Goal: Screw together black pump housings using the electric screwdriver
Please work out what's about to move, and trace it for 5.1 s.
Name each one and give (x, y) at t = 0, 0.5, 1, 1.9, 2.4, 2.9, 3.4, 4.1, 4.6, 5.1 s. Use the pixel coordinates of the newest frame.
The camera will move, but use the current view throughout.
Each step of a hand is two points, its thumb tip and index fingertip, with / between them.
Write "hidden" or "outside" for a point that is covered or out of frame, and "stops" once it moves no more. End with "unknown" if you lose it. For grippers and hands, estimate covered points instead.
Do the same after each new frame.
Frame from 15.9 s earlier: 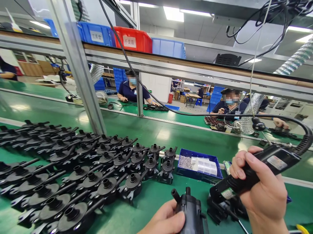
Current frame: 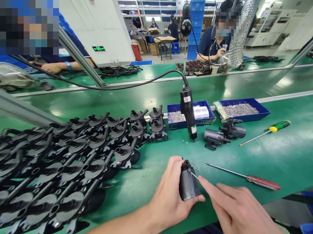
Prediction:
black pump housing: (188, 183) (191, 186) (187, 182) (187, 182) (184, 180) (181, 174) (184, 180) (184, 178) stops
metal hex key: (197, 177) (196, 176) (194, 177) (190, 172) (187, 169) (218, 97) (198, 155) (199, 155) (201, 148) (246, 73)
left hand: (205, 197)/(189, 168) (212, 208)/(194, 177) (201, 192)/(186, 164) (198, 193)/(185, 169) (198, 196)/(185, 168) (194, 185)/(184, 166) (194, 192)/(184, 162) (192, 189)/(184, 162) (195, 184)/(185, 168) (196, 186)/(186, 167)
right hand: (220, 196)/(199, 178) (216, 183)/(200, 176) (210, 190)/(197, 180) (209, 182)/(193, 176) (203, 170)/(186, 171) (221, 112)/(213, 106) (201, 161)/(201, 163) (206, 158)/(205, 162) (217, 155)/(206, 145) (245, 86)/(238, 82)

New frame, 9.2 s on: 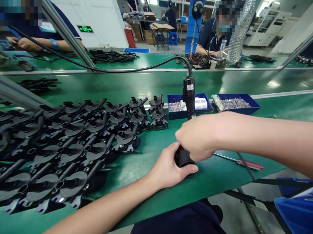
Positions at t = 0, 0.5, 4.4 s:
left hand: (198, 166)/(189, 152) (198, 167)/(187, 153) (182, 197)/(156, 145)

